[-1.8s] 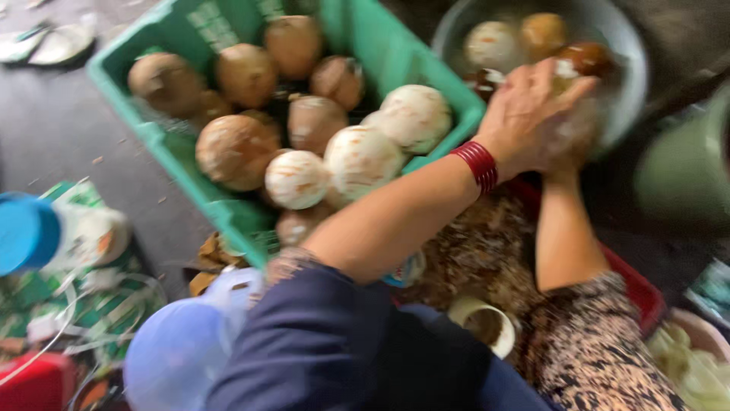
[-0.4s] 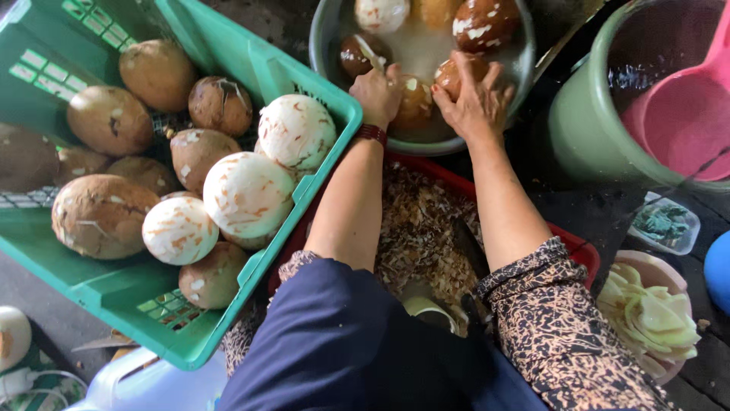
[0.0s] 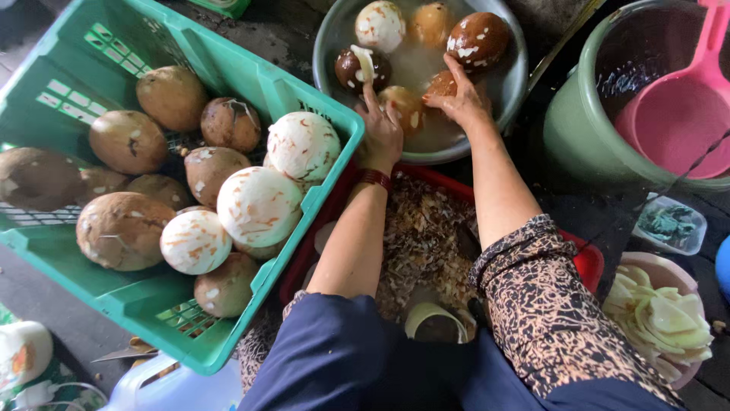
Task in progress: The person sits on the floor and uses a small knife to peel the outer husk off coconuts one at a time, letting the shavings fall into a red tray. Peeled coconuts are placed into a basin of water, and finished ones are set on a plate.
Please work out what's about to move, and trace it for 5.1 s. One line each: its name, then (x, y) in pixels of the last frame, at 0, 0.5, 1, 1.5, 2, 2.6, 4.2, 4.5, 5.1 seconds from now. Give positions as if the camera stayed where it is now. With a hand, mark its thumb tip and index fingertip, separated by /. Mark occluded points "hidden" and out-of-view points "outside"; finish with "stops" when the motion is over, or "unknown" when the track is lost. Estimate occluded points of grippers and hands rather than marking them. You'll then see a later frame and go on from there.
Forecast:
brown coconut with white patches: (449, 90) (467, 101) (465, 277) (436, 300) (439, 305) (438, 305) (438, 319) (438, 319) (440, 313)
large knife with wooden handle: (468, 243) (468, 243) (472, 240) (475, 238) (515, 232) (470, 291) hidden hidden (443, 301)
left hand: (393, 94)/(365, 72) (410, 138)/(381, 105) (437, 296)/(440, 233) (445, 330)/(428, 265) (440, 343)/(426, 270) (446, 342)/(428, 260) outside outside (441, 343)/(425, 279)
right hand: (414, 96)/(442, 36) (505, 82)/(493, 65) (485, 307)/(499, 249) (488, 277)/(485, 265) (523, 274)/(525, 241) (464, 330)/(479, 280) unknown

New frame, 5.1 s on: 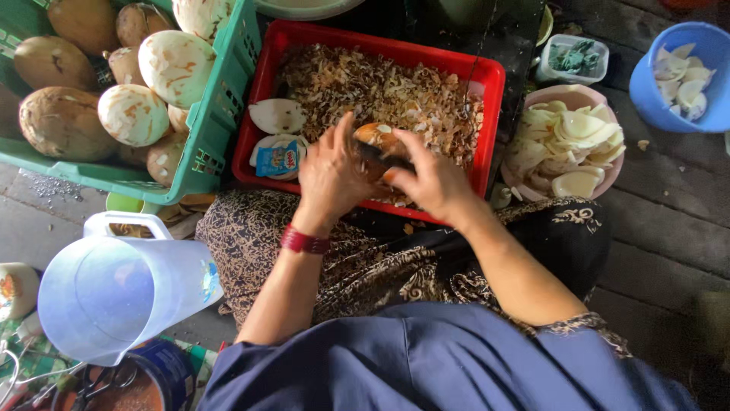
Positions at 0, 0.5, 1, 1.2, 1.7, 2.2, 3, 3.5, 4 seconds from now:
large knife with wooden handle: (390, 162) (387, 148) (391, 159) (389, 152) (435, 171) (395, 173) (400, 151) (394, 149) (399, 167)
left hand: (387, 181)/(356, 122) (402, 185)/(376, 127) (401, 184)/(366, 122) (400, 177)/(363, 118) (398, 192)/(361, 118) (396, 184)/(355, 125) (402, 186)/(361, 129) (401, 185)/(360, 130) (399, 185)/(357, 122)
right hand: (389, 168)/(403, 130) (390, 153)/(399, 122) (390, 170)/(407, 125) (390, 162)/(407, 122) (411, 134)/(409, 143) (381, 182)/(410, 126) (400, 158)/(412, 140) (395, 151)/(410, 140) (392, 173)/(413, 131)

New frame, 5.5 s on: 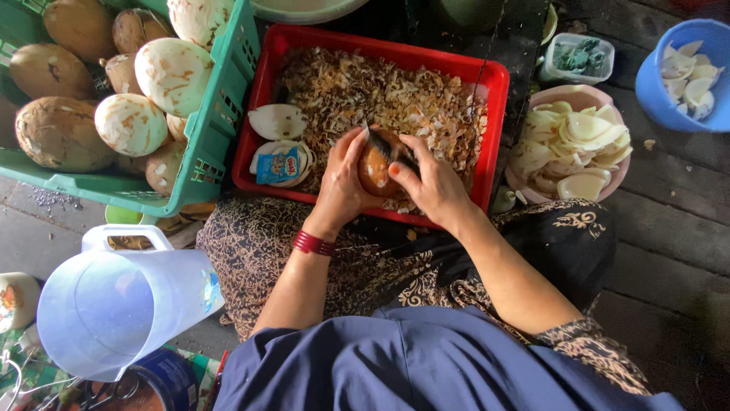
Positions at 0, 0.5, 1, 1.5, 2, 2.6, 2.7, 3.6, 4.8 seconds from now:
brown coconut with white patches: (382, 164) (380, 160) (378, 148) (382, 161) (381, 160) (376, 158) (375, 159) (385, 156) (382, 158)
large knife with wooden handle: (395, 158) (390, 187) (387, 165) (427, 185) (435, 172) (428, 182) (407, 158) (427, 172) (390, 173)
left hand: (394, 200)/(367, 127) (395, 198)/(363, 129) (398, 180)/(357, 119) (393, 194)/(361, 123) (390, 201)/(357, 130) (396, 194)/(353, 126) (396, 193)/(355, 127) (407, 190)/(361, 125) (400, 190)/(364, 127)
right hand: (386, 170)/(401, 134) (388, 200)/(403, 141) (379, 178)/(402, 133) (409, 143)/(400, 145) (419, 140)/(414, 156) (409, 151)/(404, 152) (398, 162)/(407, 136) (426, 149)/(412, 133) (385, 175)/(406, 126)

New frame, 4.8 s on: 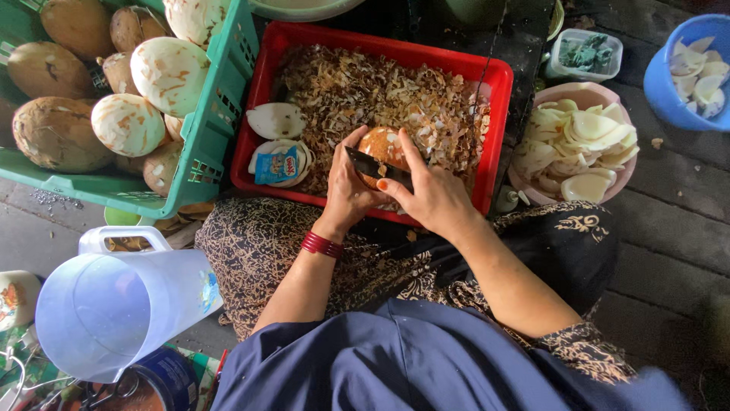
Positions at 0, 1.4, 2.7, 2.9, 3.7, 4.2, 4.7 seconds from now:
brown coconut with white patches: (382, 158) (381, 160) (388, 165) (380, 163) (383, 173) (389, 175) (381, 174)
large knife with wooden handle: (390, 174) (421, 114) (392, 99) stops
small dark peeling knife: hidden (440, 182) (406, 128) (372, 164) (390, 151) (416, 126) (367, 146)
left hand: (400, 190)/(365, 126) (398, 196)/(361, 130) (406, 198)/(377, 132) (398, 189)/(375, 134) (400, 190)/(378, 139) stops
right hand: (385, 175)/(407, 125) (430, 126)/(431, 90) (410, 147)/(405, 150) (393, 162)/(390, 148) (384, 148)/(390, 138) (408, 139)/(408, 141) (393, 149)/(416, 123)

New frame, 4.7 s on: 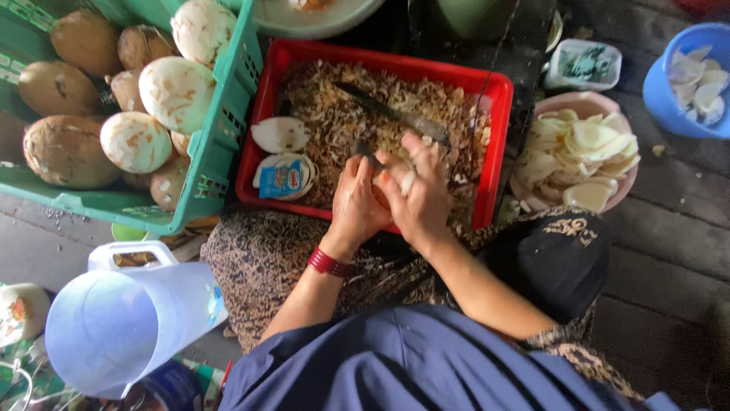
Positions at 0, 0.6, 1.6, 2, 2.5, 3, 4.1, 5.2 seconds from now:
small dark peeling knife: (370, 159) hidden (392, 134) (377, 165) (404, 139) (401, 134) (412, 137) (365, 182)
left hand: (400, 195)/(383, 151) (404, 193)/(380, 151) (408, 209)/(381, 152) (401, 200)/(376, 147) (406, 211)/(383, 149) (401, 209)/(371, 148) (406, 213)/(389, 149) (408, 202)/(383, 143)
right hand: (396, 161)/(417, 135) (400, 158)/(419, 140) (401, 159)/(393, 153) (392, 168)/(393, 158) (410, 148)/(399, 152) (400, 155)/(389, 154) (414, 148)/(401, 146) (389, 181)/(389, 167)

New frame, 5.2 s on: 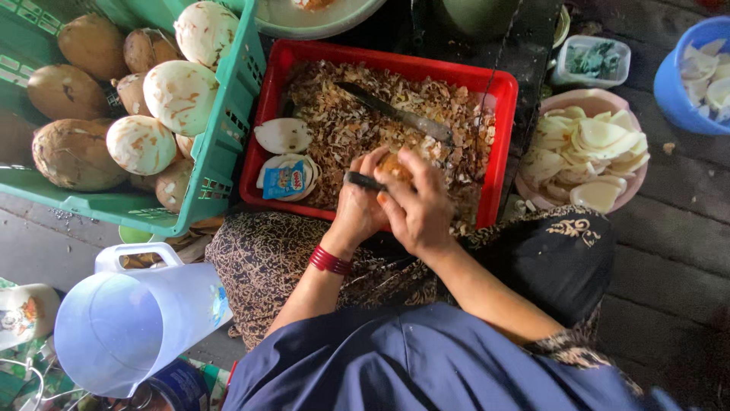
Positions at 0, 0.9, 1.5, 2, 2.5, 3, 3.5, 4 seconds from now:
small dark peeling knife: (368, 183) (373, 189) (405, 137) (381, 177) (387, 151) (404, 127) (404, 127) (387, 144)
right hand: (393, 182)/(392, 168) (397, 180)/(396, 162) (402, 158)/(398, 152) (404, 175)/(403, 162) (398, 162)/(397, 151) (409, 153)/(401, 150) (407, 148)/(395, 146) (414, 147)/(407, 145)

